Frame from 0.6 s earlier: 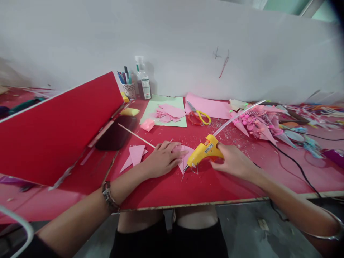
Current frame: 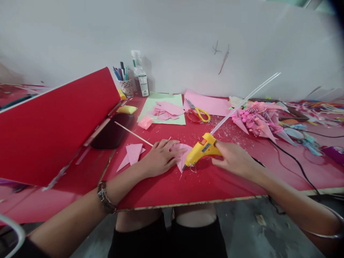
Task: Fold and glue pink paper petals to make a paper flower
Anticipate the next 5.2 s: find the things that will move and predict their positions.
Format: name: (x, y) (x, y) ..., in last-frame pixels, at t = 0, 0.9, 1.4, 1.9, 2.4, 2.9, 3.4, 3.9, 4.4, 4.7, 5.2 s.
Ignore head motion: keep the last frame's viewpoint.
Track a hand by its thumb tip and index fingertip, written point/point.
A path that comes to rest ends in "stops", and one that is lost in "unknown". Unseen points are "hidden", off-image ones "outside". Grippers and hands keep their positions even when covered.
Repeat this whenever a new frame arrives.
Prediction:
yellow hot glue gun: (203, 148) (203, 148) (203, 147) (209, 143) (210, 139) (213, 136) (214, 134) (208, 145) (205, 150) (208, 144) (218, 133)
left hand: (179, 159)/(187, 150) (179, 159)/(186, 147) (179, 159)/(186, 147) (180, 158)/(186, 147) (180, 158)/(185, 147) (179, 158)/(185, 147) (180, 159)/(185, 148) (179, 158)/(185, 147) (179, 159)/(185, 147) (179, 158)/(185, 147) (178, 158)/(180, 141)
right hand: (213, 157)/(211, 149) (214, 156)/(213, 151) (216, 155)/(214, 150) (219, 151)/(219, 147) (221, 148)/(221, 143) (222, 144)/(222, 137) (223, 143)/(222, 137) (220, 153)/(218, 147) (217, 158)/(214, 151) (219, 152)/(218, 147) (221, 143)/(226, 138)

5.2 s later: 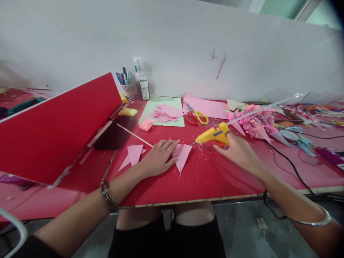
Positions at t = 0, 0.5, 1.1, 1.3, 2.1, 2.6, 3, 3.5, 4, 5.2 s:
yellow hot glue gun: (215, 134) (235, 132) stops
pink paper petal: (182, 156) (181, 152) (180, 158) (180, 158) (181, 140) (181, 142) (181, 143) (180, 145) (180, 144) (183, 147)
left hand: (177, 158)/(179, 142) (175, 152)/(171, 146) (171, 141)/(172, 141) (173, 149)/(172, 146) (175, 135)/(174, 128) (172, 138)/(175, 129) (180, 144)/(181, 141) (177, 140)/(178, 144) (179, 142)/(180, 142) (177, 143)/(178, 146)
right hand: (218, 144)/(223, 140) (236, 142)/(239, 143) (241, 155)/(249, 152) (233, 164)/(237, 163) (185, 142)/(177, 141) (182, 144)/(180, 149) (179, 146)/(180, 148) (181, 142)/(181, 151) (183, 140)/(180, 147) (186, 143)/(186, 147)

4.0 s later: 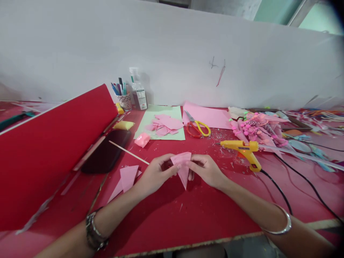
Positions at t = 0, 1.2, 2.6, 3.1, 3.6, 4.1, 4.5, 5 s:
pink paper petal: (182, 167) (186, 172) (179, 180) (178, 180) (176, 178) (177, 179) (178, 177) (176, 184)
left hand: (181, 165)/(182, 164) (179, 166)/(180, 171) (176, 165)/(175, 172) (176, 165)/(176, 172) (175, 163)/(173, 171) (176, 163)/(174, 169) (175, 162)/(173, 169) (177, 168)/(178, 173)
right hand: (186, 163)/(183, 170) (189, 166)/(190, 170) (189, 169)/(185, 156) (188, 170)/(180, 167) (188, 171)/(186, 173) (188, 173)/(188, 175) (191, 173)/(190, 176) (188, 177)/(186, 175)

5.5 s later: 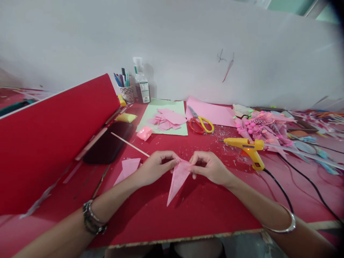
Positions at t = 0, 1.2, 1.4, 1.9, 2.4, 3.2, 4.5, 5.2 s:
pink paper petal: (179, 178) (181, 164) (181, 164) (186, 152) (192, 156) (190, 157) (187, 157) (186, 161)
left hand: (179, 161)/(180, 168) (184, 170)/(188, 169) (185, 170)/(188, 169) (183, 162)/(182, 166) (184, 164)/(178, 176) (179, 155)/(184, 173) (184, 160)/(179, 176) (186, 164)/(180, 183)
right hand: (188, 169)/(193, 170) (190, 174)/(186, 169) (191, 172)/(187, 171) (195, 154)/(197, 159) (188, 161)/(189, 164) (192, 153)/(190, 162) (192, 155)/(194, 167) (189, 158)/(198, 171)

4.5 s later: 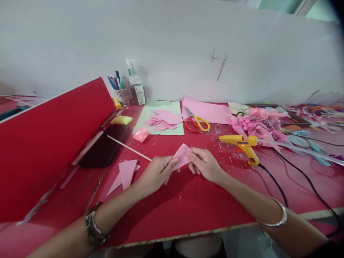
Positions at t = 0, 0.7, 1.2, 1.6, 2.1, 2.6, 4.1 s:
pink paper petal: (183, 156) (181, 161) (168, 147) (169, 147) (168, 148) (162, 134) (164, 140)
red and yellow scissors: (196, 123) (196, 123) (196, 123) (192, 118) (195, 102) (250, 188) (244, 198)
left hand: (179, 160)/(175, 175) (181, 163)/(176, 182) (168, 148)/(162, 161) (169, 149)/(164, 160) (170, 150)/(162, 160) (166, 140)/(162, 152) (167, 147)/(157, 160)
right hand: (187, 154)/(190, 165) (185, 157)/(194, 169) (188, 126)/(187, 126) (186, 121)/(190, 120) (185, 104)/(185, 116) (219, 188)/(216, 180) (217, 193)/(237, 191)

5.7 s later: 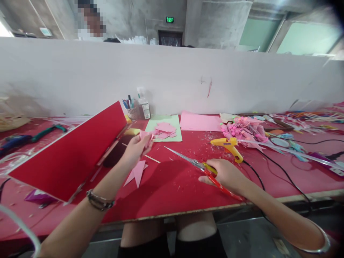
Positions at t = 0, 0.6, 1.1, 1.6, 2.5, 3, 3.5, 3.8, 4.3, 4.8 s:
pink paper petal: (146, 139) (133, 132) (148, 127) (139, 156) (139, 171) stops
red and yellow scissors: (202, 167) (199, 167) (198, 166) (198, 167) (183, 133) stops
pink paper petal: (167, 128) (167, 128) (167, 128) (167, 128) (167, 128) (167, 128) (163, 126) (169, 124) (181, 178) (178, 183)
left hand: (152, 134)/(152, 143) (140, 130)/(140, 136) (153, 126)/(151, 123) (141, 150)/(141, 150) (134, 175)/(139, 171) (132, 176)/(139, 172) (133, 175)/(138, 172) (135, 174)/(137, 165) (172, 186)/(184, 178) (172, 198)/(182, 191)
right hand: (201, 178)/(213, 176) (199, 178)/(208, 174) (196, 177)/(205, 173) (197, 177)/(206, 173) (184, 138)/(191, 140) (180, 122)/(182, 120) (166, 122)/(166, 122) (175, 124)/(174, 127) (190, 179)/(188, 178) (192, 197)/(189, 192)

